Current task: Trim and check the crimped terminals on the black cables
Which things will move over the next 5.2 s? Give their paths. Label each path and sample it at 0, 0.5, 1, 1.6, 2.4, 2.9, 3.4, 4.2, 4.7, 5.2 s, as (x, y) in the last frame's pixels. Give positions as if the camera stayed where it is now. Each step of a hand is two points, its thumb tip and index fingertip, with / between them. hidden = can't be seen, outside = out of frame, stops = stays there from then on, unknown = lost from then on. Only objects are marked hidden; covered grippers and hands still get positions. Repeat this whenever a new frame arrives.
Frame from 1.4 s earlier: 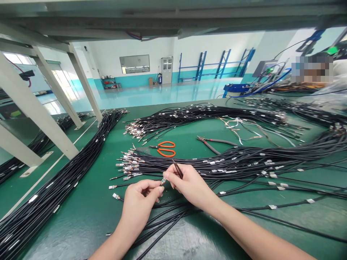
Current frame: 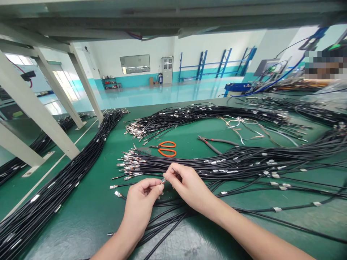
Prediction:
black tweezers: (178, 176) (192, 164) (187, 180) (225, 190) (228, 193) (228, 193) (221, 190) (219, 188) (218, 187) (217, 185)
black cable with crimped terminal: (162, 183) (167, 189) (168, 190) (170, 191) (170, 193) (168, 190) stops
left hand: (164, 185)/(164, 183) (164, 191)/(168, 193) (165, 191)/(169, 194) (166, 193)/(169, 196) (166, 194)/(171, 198) (162, 189)/(169, 193) stops
right hand: (165, 173)/(171, 182) (186, 166)/(186, 170) (188, 183)/(183, 183) (182, 193)/(178, 189) (182, 194)/(177, 190) (185, 186)/(184, 188) (187, 191)/(182, 193) stops

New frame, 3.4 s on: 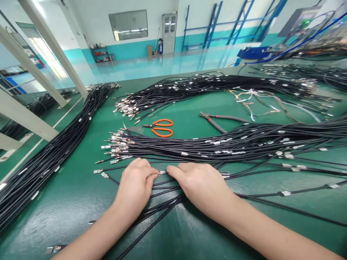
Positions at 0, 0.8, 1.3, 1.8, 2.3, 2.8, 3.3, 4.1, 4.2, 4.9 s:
black tweezers: (223, 174) (220, 172) stops

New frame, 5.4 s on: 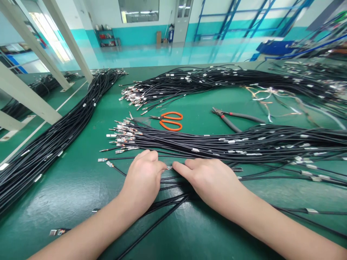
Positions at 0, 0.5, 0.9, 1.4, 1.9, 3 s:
black tweezers: (236, 170) (236, 170) (237, 172) (238, 173) (199, 162) (183, 147)
black cable with crimped terminal: (168, 168) (168, 168) (168, 168) (169, 169) (177, 166) (161, 160)
left hand: (160, 165)/(167, 171) (161, 165)/(167, 170) (161, 165)/(167, 170) (161, 165)/(167, 171) (168, 164)/(176, 168) (163, 164)/(169, 155)
right hand: (190, 172)/(181, 172) (190, 173)/(181, 173) (192, 174)/(181, 173) (191, 173)/(181, 172) (190, 161)/(188, 166) (170, 148)/(181, 163)

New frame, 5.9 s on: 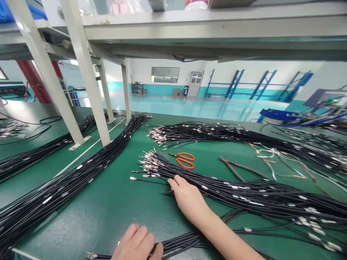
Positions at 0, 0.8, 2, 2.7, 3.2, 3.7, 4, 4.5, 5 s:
black tweezers: (169, 192) (174, 190) (198, 181) (188, 186) (180, 194) (223, 200) stops
black cable with crimped terminal: (137, 179) (153, 168) (177, 184) (171, 189) (169, 197) stops
right hand: (178, 188)/(170, 185) (183, 185)/(173, 182) (188, 179)/(192, 189) (188, 186)/(188, 188) (187, 194)/(185, 200) (190, 197)/(185, 202) stops

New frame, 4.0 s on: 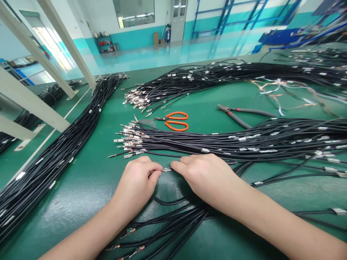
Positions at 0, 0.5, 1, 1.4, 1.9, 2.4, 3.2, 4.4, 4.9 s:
black tweezers: (232, 163) (231, 163) (231, 162) (230, 162) (228, 159) hidden hidden (189, 155) (189, 154)
black cable with crimped terminal: (165, 170) (165, 169) (166, 169) (166, 169) (167, 169) (167, 170) (167, 170) (169, 164) (168, 163)
left hand: (158, 169)/(166, 172) (158, 169)/(166, 173) (158, 169)/(167, 171) (157, 169)/(167, 171) (157, 169)/(165, 174) (158, 169)/(167, 172) (157, 169)/(167, 171) (169, 168)/(177, 164) (168, 169)/(173, 161)
right hand: (186, 168)/(180, 174) (186, 168)/(181, 174) (187, 169)/(180, 175) (186, 169)/(180, 175) (186, 171)/(179, 175) (186, 173)/(178, 175) (188, 173)/(179, 176) (179, 159)/(186, 173) (178, 156)/(185, 173)

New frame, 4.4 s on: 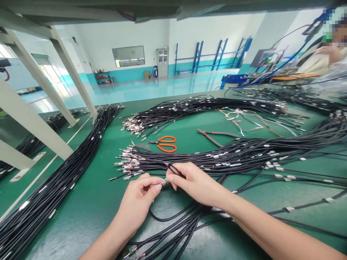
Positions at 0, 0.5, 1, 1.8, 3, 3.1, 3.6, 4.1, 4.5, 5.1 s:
black tweezers: (176, 171) (176, 171) (165, 208) (172, 174) (177, 174) (177, 174) (176, 173) stops
black cable with crimped terminal: (163, 182) (161, 181) (142, 211) hidden hidden hidden hidden hidden hidden hidden
black cable with crimped terminal: hidden hidden hidden (144, 189) (164, 186) (164, 186) (163, 185) stops
left hand: (162, 184)/(168, 180) (161, 185)/(166, 178) (135, 188)/(147, 174) (155, 187)/(158, 195) (168, 187)/(169, 191) (167, 186)/(168, 189) (166, 186)/(166, 184) (164, 186)/(164, 182) (164, 187)/(164, 184) (163, 187)/(163, 185)
right hand: (169, 175)/(175, 186) (168, 173)/(174, 186) (164, 209)/(159, 215) (170, 173)/(165, 176) (167, 178)/(172, 187) (168, 178)/(174, 187) (168, 176)/(174, 187) (166, 174)/(174, 186) stops

